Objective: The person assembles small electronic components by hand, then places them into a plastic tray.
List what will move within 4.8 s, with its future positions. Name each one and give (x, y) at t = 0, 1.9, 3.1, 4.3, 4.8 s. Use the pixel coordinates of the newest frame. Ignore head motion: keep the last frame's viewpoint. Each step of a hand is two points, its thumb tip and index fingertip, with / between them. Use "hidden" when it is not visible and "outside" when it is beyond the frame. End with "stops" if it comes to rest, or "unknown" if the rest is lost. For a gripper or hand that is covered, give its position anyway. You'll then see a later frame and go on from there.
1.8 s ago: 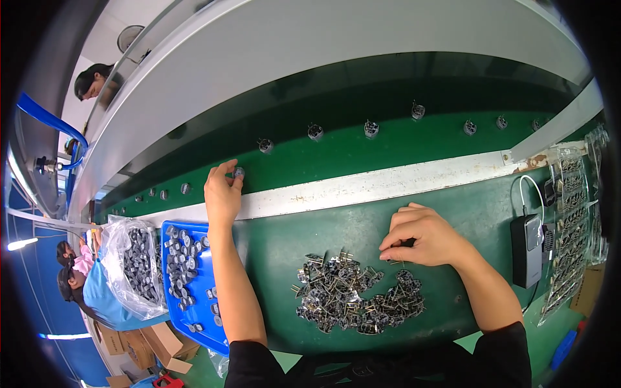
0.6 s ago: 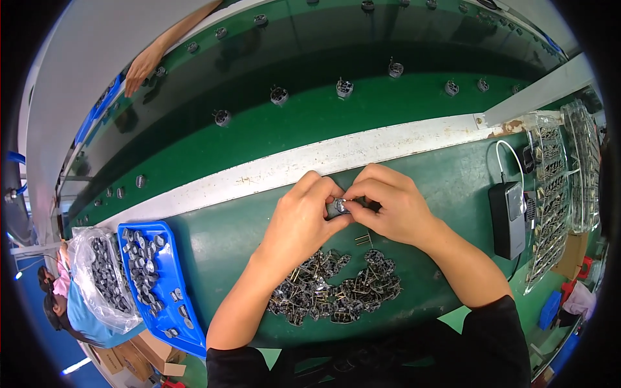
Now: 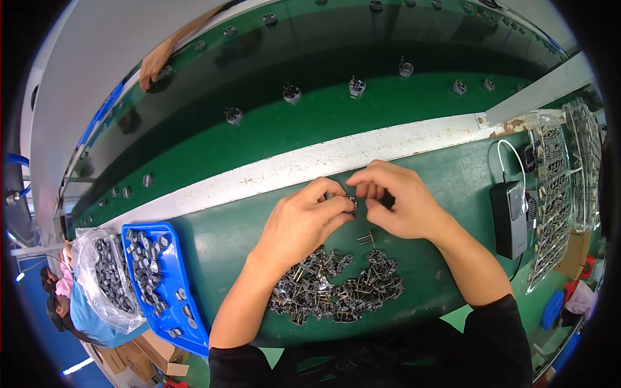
round grey plastic cap: (350, 203) (230, 145) stops
round grey plastic cap: (147, 180) (343, 198) hidden (207, 133) (207, 133)
round grey plastic cap: (126, 192) (126, 192) (126, 192) hidden (321, 193)
small disc with metal pins: (351, 201) (229, 143) stops
small disc with metal pins: hidden (349, 198) hidden (206, 131) (206, 131)
small disc with metal pins: hidden hidden hidden (340, 251) (351, 210)
left hand: (346, 220)/(347, 208) (344, 210)/(352, 166) (335, 219)/(339, 214) (161, 167)/(157, 163) (326, 203)/(328, 176)
right hand: (360, 206)/(362, 200) (355, 196)/(353, 187) (360, 210)/(351, 193) (349, 258)/(347, 250) (350, 212)/(350, 204)

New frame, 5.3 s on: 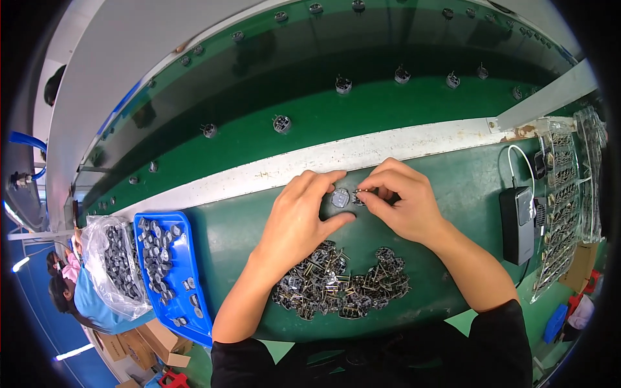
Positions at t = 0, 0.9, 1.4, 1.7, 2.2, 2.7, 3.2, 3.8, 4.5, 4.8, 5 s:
round grey plastic cap: (341, 198) (343, 205) (345, 206) (344, 207) (259, 160) (202, 128) (220, 122) stops
round grey plastic cap: (152, 167) (152, 167) (152, 167) (152, 167) (152, 167) (152, 167) (168, 157) (196, 146) (355, 197) stops
small disc with metal pins: (358, 196) (350, 206) (350, 206) (350, 204) (268, 159) (205, 125) (220, 119) stops
small disc with metal pins: hidden hidden hidden hidden hidden hidden (346, 242) (347, 249) (363, 198) stops
left hand: (337, 216)/(343, 175) (347, 219)/(357, 179) (348, 217)/(356, 177) (349, 218)/(356, 178) (346, 220)/(360, 203) (216, 131)/(209, 119) (177, 157)/(172, 147) (206, 149)/(197, 134) (350, 209)/(367, 161) stops
right hand: (362, 197)/(363, 189) (358, 206)/(358, 199) (357, 203)/(358, 198) (358, 202)/(363, 199) (364, 207)/(359, 195) (346, 258)/(334, 249) (355, 245)/(343, 239) (355, 251)/(345, 245) (370, 194)/(360, 184) (369, 199)/(361, 192) (369, 201)/(363, 196)

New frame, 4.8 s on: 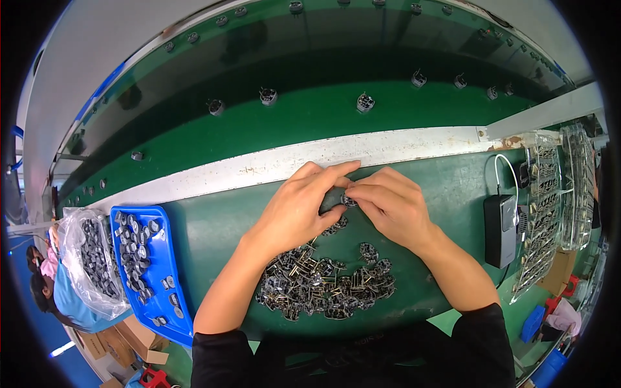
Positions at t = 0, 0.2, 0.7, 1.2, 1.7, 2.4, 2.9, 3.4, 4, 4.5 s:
round grey plastic cap: (346, 200) (344, 198) (345, 198) hidden hidden (215, 114) stops
round grey plastic cap: (137, 155) (137, 155) (137, 155) (137, 155) hidden hidden (220, 142) (340, 185) (339, 196) (344, 200)
small disc with metal pins: (349, 200) (347, 198) (348, 199) hidden hidden (214, 112) stops
small disc with metal pins: hidden hidden hidden hidden hidden (326, 218) (326, 218) (355, 189) (341, 195) (344, 200)
left hand: (337, 210)/(359, 162) (340, 211)/(360, 164) (343, 211)/(358, 167) (332, 207)/(350, 180) (215, 128)/(199, 106) (168, 132)/(167, 120) (233, 152)/(223, 130) (339, 208)/(342, 167) (346, 207)/(345, 170) (333, 210)/(337, 198)
right hand: (357, 199)/(351, 192) (356, 201)/(352, 196) (357, 199)/(354, 196) (351, 197)/(350, 183) (321, 244)/(323, 230) (338, 229)/(332, 212) (345, 208)/(343, 194) (352, 187)/(355, 176) (348, 195)/(348, 189) (348, 195)/(350, 191)

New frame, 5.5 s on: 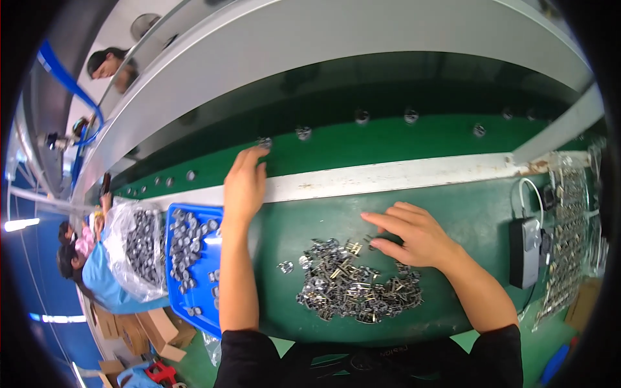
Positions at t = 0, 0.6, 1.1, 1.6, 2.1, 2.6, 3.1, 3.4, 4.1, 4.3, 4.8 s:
clear plastic compartment tray: (565, 233) (565, 233) (559, 225) (560, 245) (415, 360) (357, 370) (363, 363) (367, 355) (369, 364) (364, 378) (376, 371)
batch of metal-pinned discs: (565, 233) (565, 233) (558, 225) (560, 245) (411, 363) (357, 374) (362, 363) (366, 354) (369, 362) (364, 377) (373, 366)
left hand: (263, 165)/(265, 152) (503, 208)/(518, 192) (543, 154)/(535, 142) (562, 189)/(554, 188) outside/(232, 354) outside/(220, 384) (249, 372)/(240, 342) (257, 351)/(239, 336) outside/(247, 356) outside/(240, 356) (242, 363)/(231, 339)
right hand: (378, 245)/(367, 224) (564, 268)/(576, 259) (560, 292)/(557, 286) (573, 302)/(572, 293) (522, 339)/(536, 304) (460, 367)/(479, 323) (475, 341)/(472, 316) (482, 329)/(479, 304) (479, 340)/(491, 317) (482, 367)/(496, 343) (478, 362)/(490, 334)

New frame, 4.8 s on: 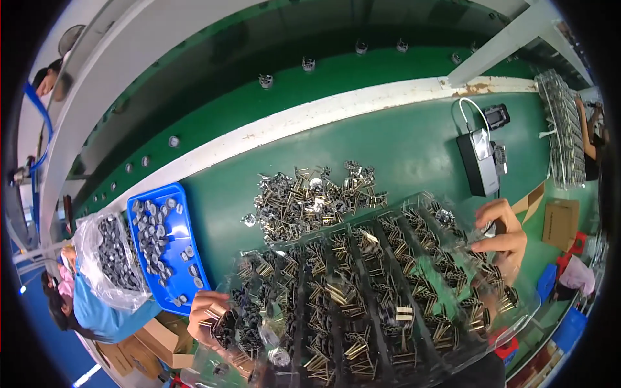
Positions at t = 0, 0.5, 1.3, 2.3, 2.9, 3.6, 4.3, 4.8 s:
clear plastic compartment tray: (364, 301) (370, 287) (365, 298) (374, 283) (370, 293) (355, 217) (326, 172) (331, 170)
batch of metal-pinned discs: (359, 296) (357, 286) (352, 272) (346, 239) (331, 198) stops
left hand: (236, 332)/(218, 310) (238, 336)/(210, 297) (225, 285)/(205, 249) (231, 293)/(218, 244) (227, 283)/(223, 251) (222, 274)/(211, 247) (220, 258)/(210, 236) (212, 242)/(203, 220)
right hand: (464, 275)/(467, 243) (468, 289)/(469, 246) (477, 267)/(465, 221) (478, 260)/(461, 214) (477, 260)/(466, 218) (473, 190)/(462, 155) (446, 140)/(430, 138) (430, 124)/(418, 125)

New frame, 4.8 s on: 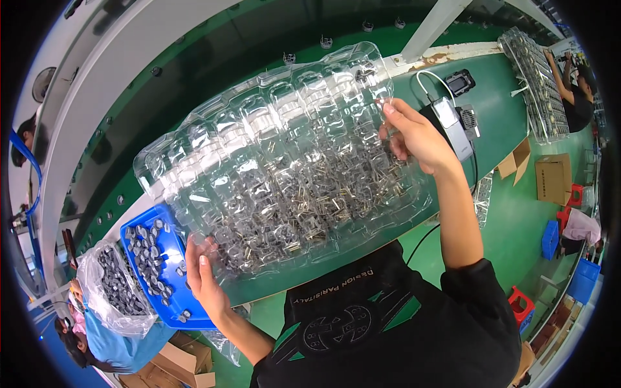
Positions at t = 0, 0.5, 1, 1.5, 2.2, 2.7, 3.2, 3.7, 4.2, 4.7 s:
clear plastic compartment tray: (289, 170) (270, 178) (359, 149) (563, 150) (503, 109) (491, 95) stops
batch of metal-pinned discs: (301, 209) (301, 209) (301, 209) (301, 209) (301, 209) (301, 209) (301, 209) (301, 209) (290, 208) (292, 196)
left hand: (199, 259)/(188, 241) (187, 271)/(171, 246) (199, 285)/(193, 190) (279, 105)/(276, 83) (255, 57)/(256, 55) (297, 124)/(305, 114) (295, 162)/(302, 148) (227, 288)/(210, 280) (234, 250)/(206, 233) (236, 270)/(198, 241)
right hand: (381, 104)/(371, 107) (387, 92)/(377, 100) (504, 116)/(487, 110) (577, 247)/(578, 235) (487, 145)/(502, 140) (475, 149)/(490, 135) (467, 161)/(480, 150) (371, 121)/(386, 93) (310, 152)/(297, 112) (369, 157)/(365, 109)

